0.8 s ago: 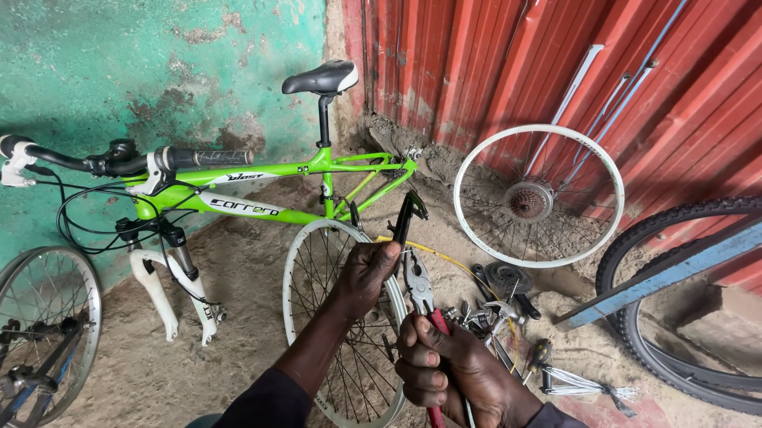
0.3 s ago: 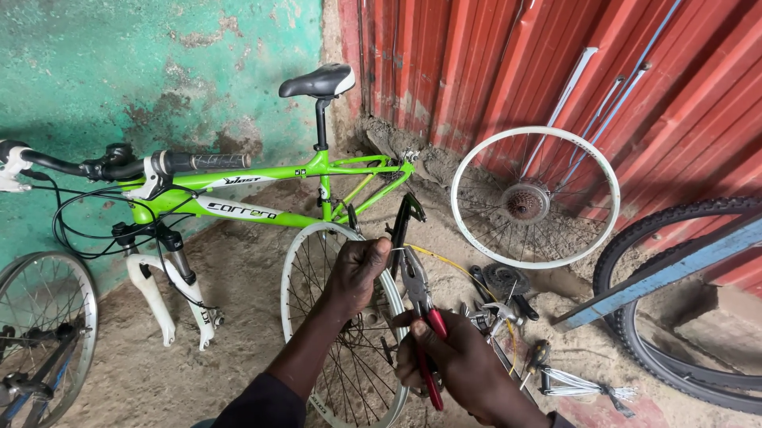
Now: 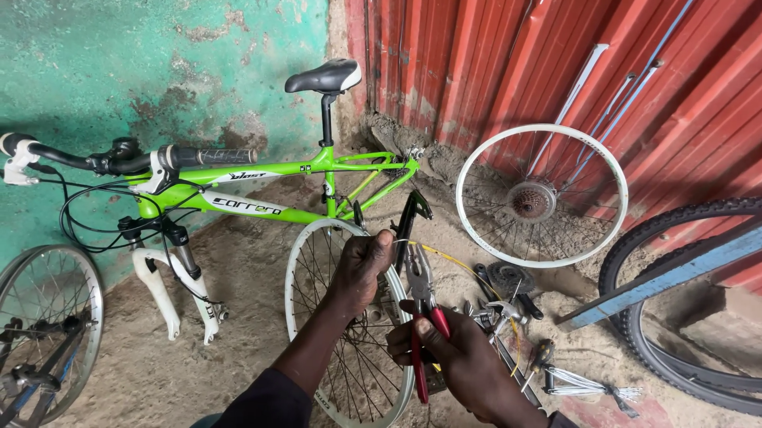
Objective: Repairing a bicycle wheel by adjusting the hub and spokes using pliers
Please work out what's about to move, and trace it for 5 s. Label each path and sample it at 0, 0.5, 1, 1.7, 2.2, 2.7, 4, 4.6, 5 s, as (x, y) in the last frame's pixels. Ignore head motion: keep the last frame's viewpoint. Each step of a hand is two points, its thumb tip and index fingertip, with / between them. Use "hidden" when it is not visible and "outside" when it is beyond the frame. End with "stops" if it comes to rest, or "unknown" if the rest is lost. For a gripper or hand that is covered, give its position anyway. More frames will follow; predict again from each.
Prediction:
red-handled pliers: (423, 304) (423, 304) (421, 310) (396, 324) (500, 321) (456, 416) (456, 416) hidden hidden
white bicycle wheel with black hub and disc rotor: (348, 321) (348, 321) (348, 321) (348, 321) (348, 321) (344, 318) (378, 273) (389, 249) (379, 252)
bent silver spoke: (400, 241) (406, 246) (405, 251) (480, 285) (518, 302) (427, 285) outside (561, 282) (507, 280)
left hand: (386, 238)/(371, 268) (395, 245)/(379, 273) (394, 245)/(385, 276) (390, 255)/(391, 255) (368, 236)/(384, 245) (352, 276)/(360, 272) (375, 264)/(315, 214) (393, 251)/(344, 206) (377, 263)/(330, 212)
right hand: (420, 323)/(403, 334) (419, 320)/(409, 341) (418, 314)/(398, 333) (412, 337)/(379, 355) (483, 328)/(491, 331) (424, 309)/(421, 313) (588, 341)/(580, 286) (656, 326)/(639, 311) (537, 324)/(523, 316)

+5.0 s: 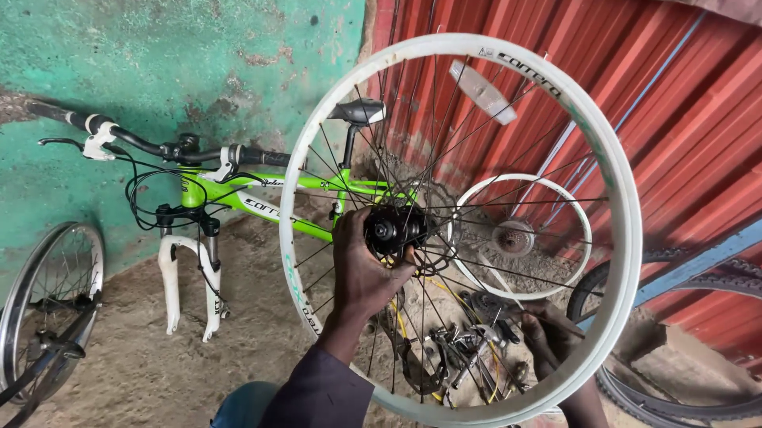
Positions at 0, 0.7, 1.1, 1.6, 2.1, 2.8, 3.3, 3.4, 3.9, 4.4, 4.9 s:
white bicycle wheel with black hub and disc rotor: (435, 229) (437, 232) (446, 245) (476, 203) (428, 200) (443, 220) (454, 226) (445, 232) (392, 249) (417, 241) (439, 247)
bent silver spoke: (502, 283) (580, 274) (656, 194) (700, 282) (598, 305) (650, 254) (586, 309) (573, 321) (504, 381) (521, 261) (495, 271)
left hand: (409, 254)/(377, 209) (406, 266)/(382, 215) (419, 294)/(415, 237) (386, 263)/(361, 243) (414, 254)/(388, 255) (426, 289)/(387, 260) (410, 267)/(359, 238) (421, 274)/(383, 266) (372, 252)/(376, 254) (382, 261)/(371, 258) (396, 270)/(373, 246)
right hand: (525, 318)/(513, 313) (598, 295)/(570, 295) (613, 250)/(602, 242) (621, 280)/(620, 270) (569, 302)/(546, 303) (631, 282)/(600, 257) (560, 295)/(559, 288) (533, 305)/(538, 301) (467, 353)/(471, 347) (530, 288)/(527, 287) (539, 300)/(525, 300)

